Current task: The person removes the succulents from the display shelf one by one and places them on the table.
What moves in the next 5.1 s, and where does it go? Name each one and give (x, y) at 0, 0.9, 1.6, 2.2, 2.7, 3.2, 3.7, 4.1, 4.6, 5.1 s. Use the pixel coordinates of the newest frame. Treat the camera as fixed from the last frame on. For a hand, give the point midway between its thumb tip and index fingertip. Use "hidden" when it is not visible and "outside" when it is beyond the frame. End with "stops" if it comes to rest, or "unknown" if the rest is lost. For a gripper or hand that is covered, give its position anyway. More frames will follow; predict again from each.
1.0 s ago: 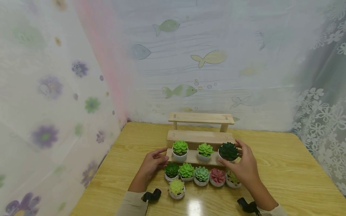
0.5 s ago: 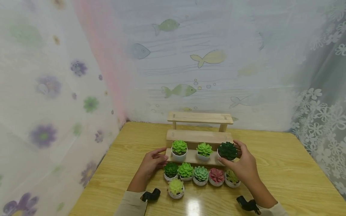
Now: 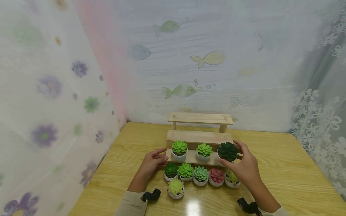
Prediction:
dark green succulent in white pot: (228, 154) (215, 167) (200, 187) (195, 190) stops
right hand: (224, 149) (210, 162) (196, 183) (192, 189) (191, 188) (191, 187) (191, 187) (191, 186) (191, 186) (192, 178)

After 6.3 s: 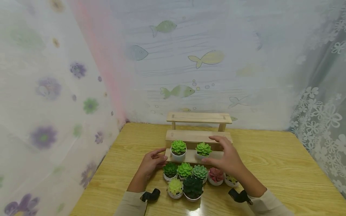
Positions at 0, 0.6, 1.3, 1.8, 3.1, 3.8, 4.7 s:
light green succulent in small white pot: (203, 151) (203, 151) (203, 152) (203, 151) (212, 159) (216, 176) (213, 192)
right hand: (204, 148) (205, 149) (203, 151) (204, 151) (210, 159) (215, 176) (211, 191)

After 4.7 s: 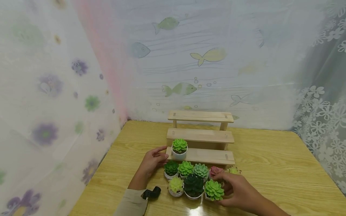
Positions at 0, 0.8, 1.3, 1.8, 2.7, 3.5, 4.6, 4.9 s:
right hand: (211, 190) (213, 193) (213, 192) (214, 192) (220, 187) (204, 161) (179, 150) (178, 150)

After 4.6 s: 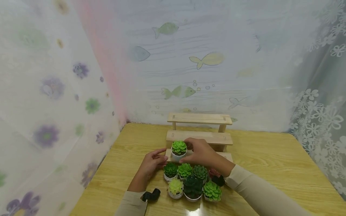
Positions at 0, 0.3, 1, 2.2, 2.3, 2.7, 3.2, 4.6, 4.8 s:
bright green succulent in larger white pot: (179, 151) (179, 150) (180, 150) (209, 159) (213, 161) (224, 169) (235, 179) (239, 197) (238, 197)
right hand: (179, 152) (177, 152) (177, 152) (207, 160) (210, 162) (221, 169) (233, 180) (237, 198) (237, 199)

